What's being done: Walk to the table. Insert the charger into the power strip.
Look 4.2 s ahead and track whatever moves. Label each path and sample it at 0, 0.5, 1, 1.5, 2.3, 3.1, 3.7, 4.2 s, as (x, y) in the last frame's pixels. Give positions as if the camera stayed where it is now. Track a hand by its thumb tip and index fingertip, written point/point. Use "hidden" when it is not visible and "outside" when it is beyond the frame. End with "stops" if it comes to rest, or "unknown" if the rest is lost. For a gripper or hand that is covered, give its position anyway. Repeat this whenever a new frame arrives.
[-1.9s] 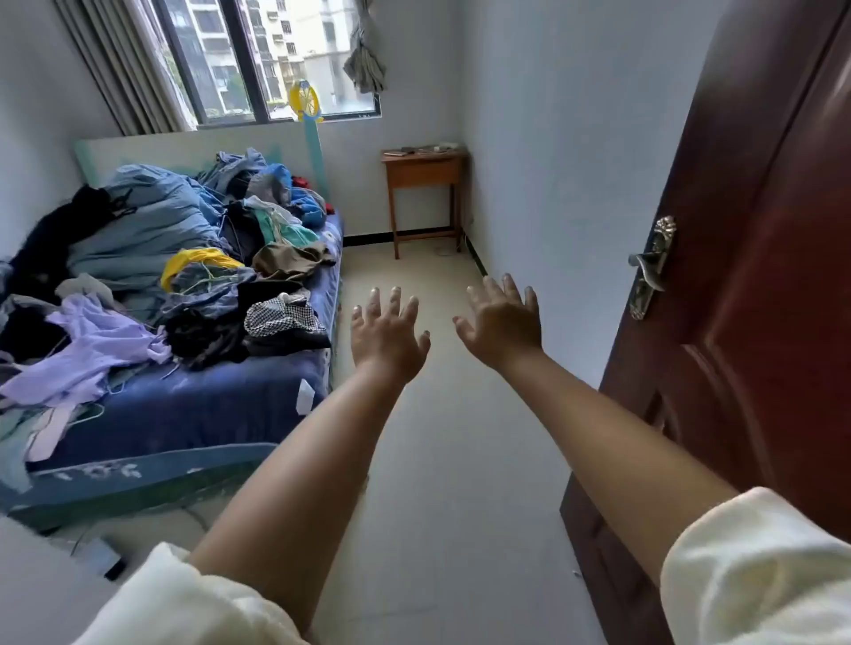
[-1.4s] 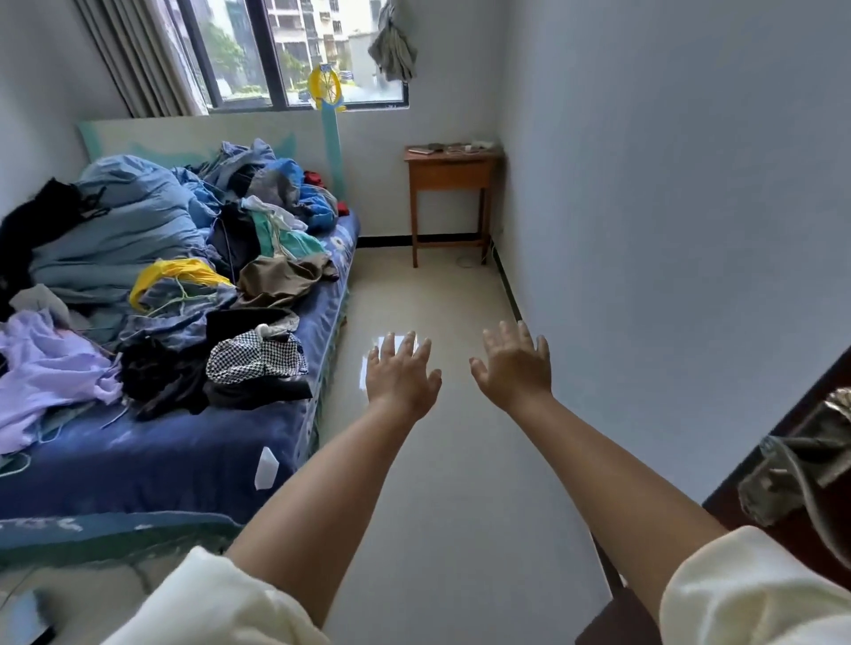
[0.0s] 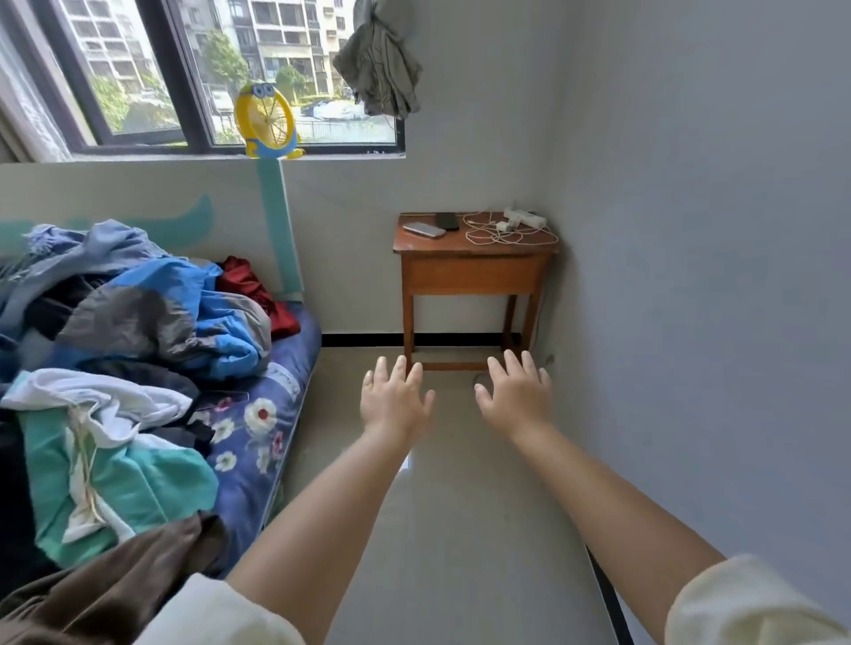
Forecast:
white charger: hidden (513, 221) (513, 221) (513, 221) (509, 222) (525, 210) (521, 210) (518, 203)
left hand: (430, 385)/(416, 354) (438, 267)/(431, 255) (459, 224)/(453, 217) (479, 212)/(476, 208) (486, 226)/(484, 224) (496, 221)/(496, 218) stops
right hand: (479, 384)/(491, 356) (497, 277)/(507, 266) (493, 229)/(500, 223) (506, 212)/(516, 209) (504, 221)/(514, 218) (526, 211)/(525, 205) (524, 207)/(523, 208) (521, 204)/(522, 197)

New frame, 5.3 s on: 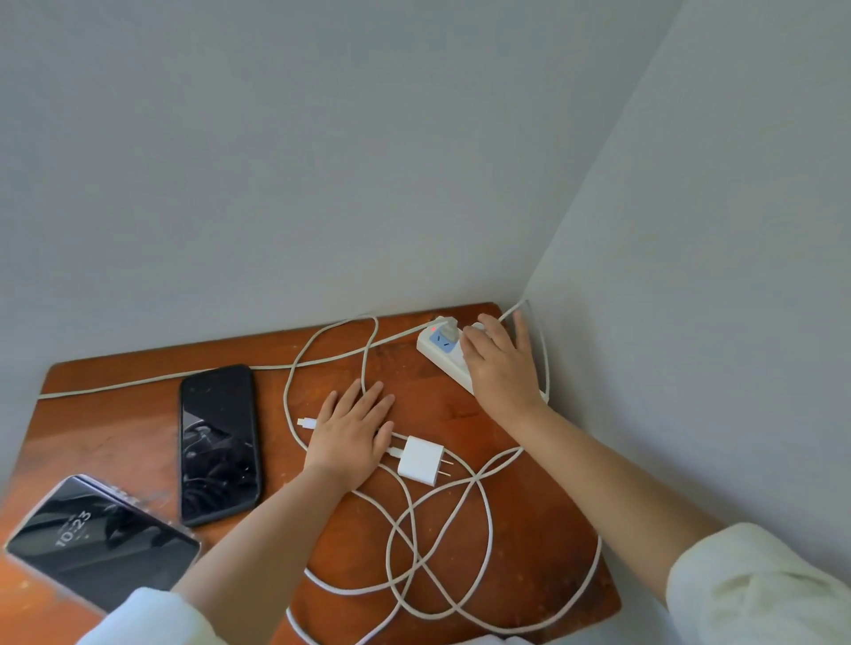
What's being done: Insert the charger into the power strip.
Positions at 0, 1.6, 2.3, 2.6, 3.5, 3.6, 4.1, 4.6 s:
left hand: (392, 415)/(392, 384) (391, 413)/(391, 384) (391, 413)/(391, 384) (392, 413)/(392, 384) (391, 412)/(391, 384) (390, 412)/(390, 384) (383, 411)/(383, 377) (186, 511)/(192, 473)
right hand: (482, 384)/(477, 347) (462, 351)/(460, 334) (464, 388)/(472, 356) (458, 348)/(464, 328) (459, 349)/(466, 328) (460, 365)/(463, 336) (464, 371)/(462, 331) (377, 477)/(375, 448)

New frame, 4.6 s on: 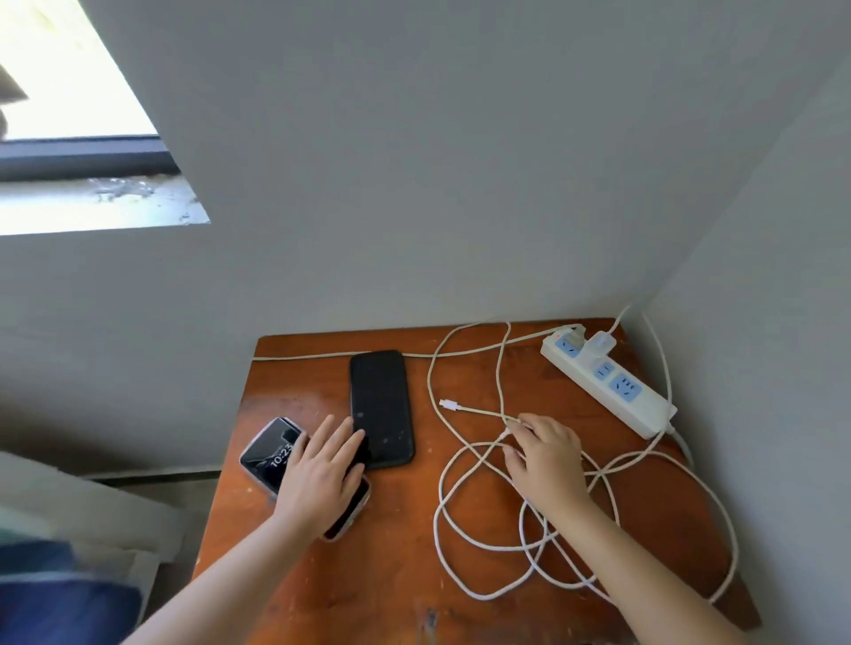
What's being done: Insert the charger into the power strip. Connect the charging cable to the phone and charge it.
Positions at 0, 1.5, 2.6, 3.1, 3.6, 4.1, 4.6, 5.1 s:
phone in clear case: (304, 476) (304, 485) (363, 457) (369, 464) stops
white charging cable: (451, 404) (445, 416) (433, 445) (437, 456) (436, 455) (439, 465) stops
left hand: (372, 452)/(362, 430) (332, 534)/(357, 450) (397, 508)/(377, 427) (405, 514)/(385, 433) (407, 512)/(383, 433) (402, 521)/(387, 437) (403, 520)/(388, 437) (408, 529)/(390, 443)
right hand: (510, 458)/(509, 432) (455, 412)/(454, 401) (445, 429)/(437, 434) (442, 438)/(435, 440) (455, 462)/(454, 463) (457, 468)/(458, 472) stops

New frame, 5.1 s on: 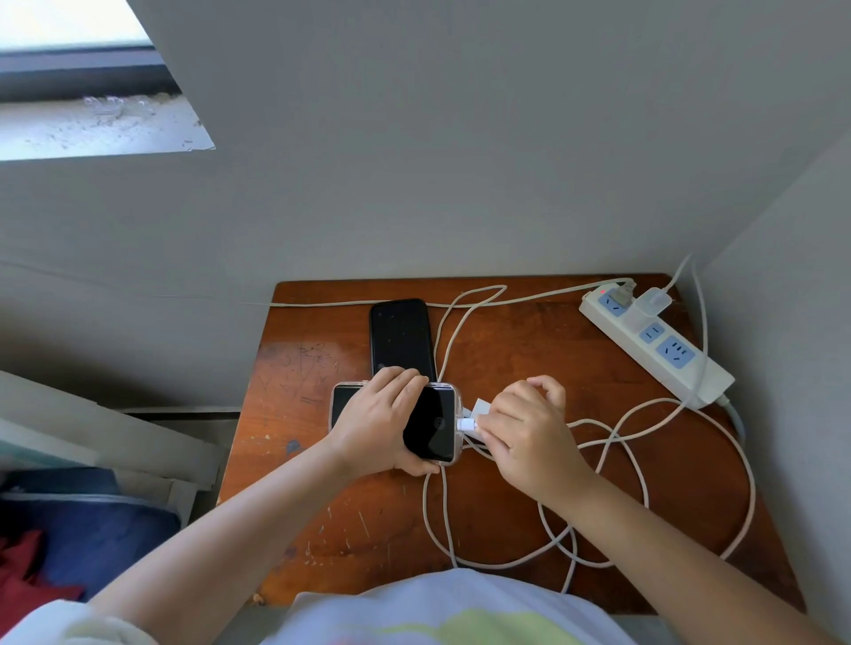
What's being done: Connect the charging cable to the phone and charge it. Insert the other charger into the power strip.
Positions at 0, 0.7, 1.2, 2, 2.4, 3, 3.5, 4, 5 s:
white square charger: (481, 414) (481, 414) (481, 414) (481, 414) (481, 414) (481, 414) (481, 414) (475, 423) (740, 356)
phone in clear case: (394, 422) (396, 420) (341, 440) (323, 379) stops
white charging cable: (468, 424) (469, 430) (323, 447) stops
left hand: (427, 486)/(412, 398) (423, 494)/(416, 403) (361, 489)/(392, 411) (305, 411)/(368, 393) (356, 486)/(378, 433) (355, 509)/(375, 462) (355, 510)/(376, 465) (364, 499)/(383, 452) (587, 418)/(581, 375)
right hand: (488, 428)/(487, 430) (483, 445)/(482, 441) (470, 469)/(463, 453) (426, 470)/(439, 443) (401, 479)/(426, 473) (403, 472)/(429, 488) (412, 497)/(428, 485) (453, 447)/(465, 420) (732, 355)/(749, 330)

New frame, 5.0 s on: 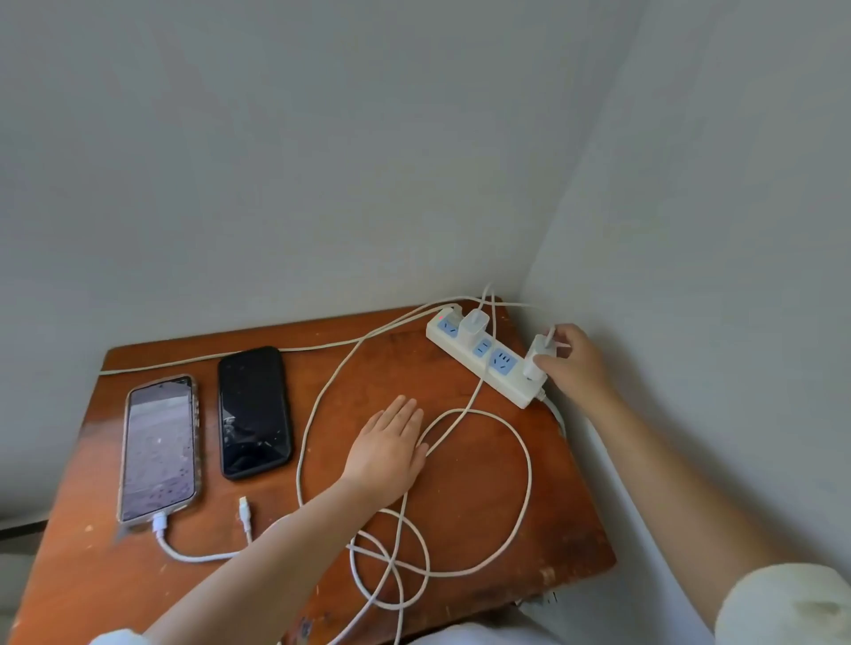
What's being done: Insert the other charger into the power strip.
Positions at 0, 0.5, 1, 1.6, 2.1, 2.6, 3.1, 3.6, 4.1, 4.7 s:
white square charger: (540, 356) (524, 348) (516, 339) (512, 344) (508, 344) stops
left hand: (428, 433)/(423, 394) (446, 426)/(441, 389) stops
right hand: (533, 357)/(543, 335) (532, 343)/(534, 334) (520, 326)/(525, 317) (516, 338)/(528, 327) (508, 343)/(519, 331) (510, 344)/(521, 335) (506, 339)/(517, 322) (483, 375)/(496, 328) (476, 377)/(505, 330) (461, 364)/(503, 326)

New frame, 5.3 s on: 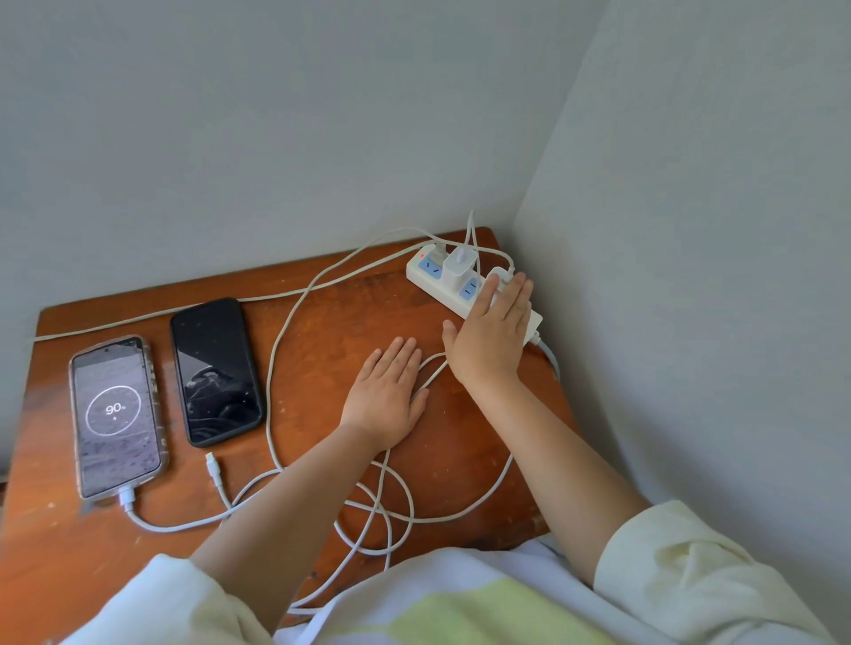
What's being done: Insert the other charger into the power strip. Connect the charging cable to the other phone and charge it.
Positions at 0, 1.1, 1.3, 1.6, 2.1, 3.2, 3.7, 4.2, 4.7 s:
white charging cable: (213, 465) (213, 465) (213, 465) (213, 465) (213, 465) (267, 408) (271, 433) (272, 434) (288, 426)
left hand: (429, 379)/(420, 336) (409, 391)/(398, 344) (355, 428)/(347, 377) (285, 520)/(290, 446) (192, 525)/(185, 470) (178, 439)/(186, 383) (201, 416)/(278, 377) (208, 429)/(281, 367) (237, 436)/(291, 360)
right hand: (447, 313)/(499, 268) (465, 317)/(500, 279) (462, 406)/(471, 377) (437, 443)/(455, 400) (270, 534)/(279, 518) (258, 416)/(269, 415) (269, 438)/(279, 439) (278, 460)/(281, 454) (299, 452)/(295, 453)

